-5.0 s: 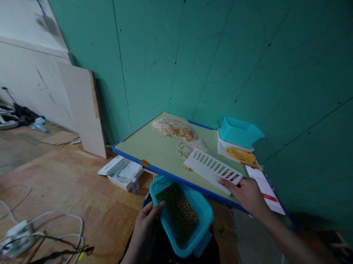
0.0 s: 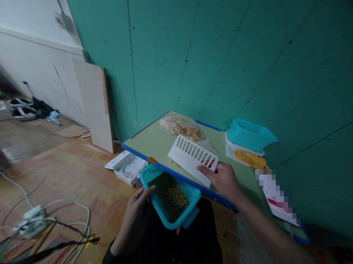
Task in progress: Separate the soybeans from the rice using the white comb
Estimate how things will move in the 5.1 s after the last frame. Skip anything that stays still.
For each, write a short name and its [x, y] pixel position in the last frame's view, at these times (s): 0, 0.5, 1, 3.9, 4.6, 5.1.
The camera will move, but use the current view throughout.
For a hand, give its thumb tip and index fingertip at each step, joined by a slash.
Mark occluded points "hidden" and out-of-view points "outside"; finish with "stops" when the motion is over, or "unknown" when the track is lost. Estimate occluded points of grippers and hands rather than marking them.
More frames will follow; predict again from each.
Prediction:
white slotted plastic comb: [193, 160] [193, 160] [188, 166] [209, 148] [200, 140] [197, 141]
teal container holding green beans and soybeans: [168, 194] [167, 192] [166, 192] [167, 204] stops
right hand: [199, 166]/[197, 168] [199, 166]/[198, 170] [193, 175]/[192, 178] [212, 153]/[213, 159] [202, 145]/[203, 147] [201, 146]/[200, 148]

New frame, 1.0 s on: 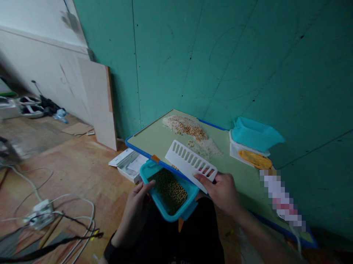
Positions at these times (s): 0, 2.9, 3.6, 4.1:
white slotted plastic comb: [191, 165] [212, 147] [203, 139] [200, 140]
teal container holding green beans and soybeans: [169, 190] [170, 202] stops
left hand: [156, 181]/[157, 180] [157, 193]/[157, 188] [158, 195]/[158, 192] [158, 194]/[158, 193]
right hand: [196, 174]/[195, 177] [215, 152]/[216, 159] [205, 144]/[206, 146] [204, 145]/[204, 147]

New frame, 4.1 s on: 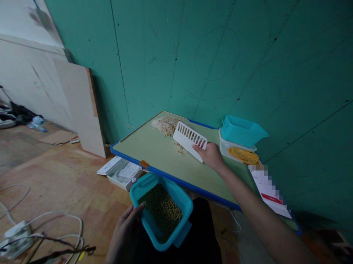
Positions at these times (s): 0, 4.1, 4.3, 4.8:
white slotted plastic comb: [190, 141] [203, 189] [210, 176] [197, 173]
teal container holding green beans and soybeans: [162, 210] [165, 205] [163, 202] [156, 196]
left hand: [148, 203]/[149, 201] [151, 194]/[152, 196] [149, 193]/[150, 194] [140, 188]/[142, 188]
right hand: [194, 146]/[194, 148] [213, 201]/[201, 194] [217, 190]/[207, 187] [203, 185]/[196, 180]

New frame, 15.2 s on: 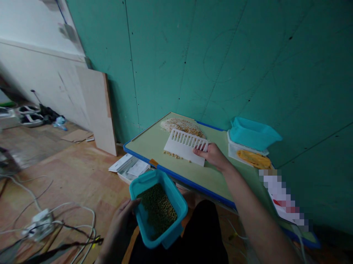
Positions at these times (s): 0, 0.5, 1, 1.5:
white slotted plastic comb: [186, 147] [203, 155] [206, 159] [201, 157]
teal container holding green beans and soybeans: [158, 208] [163, 210] [165, 207] [167, 204]
left hand: [144, 199]/[138, 209] [148, 199]/[146, 207] unknown
right hand: [192, 151]/[191, 149] [209, 161]/[208, 162] [212, 165]/[208, 164] [206, 162]/[204, 163]

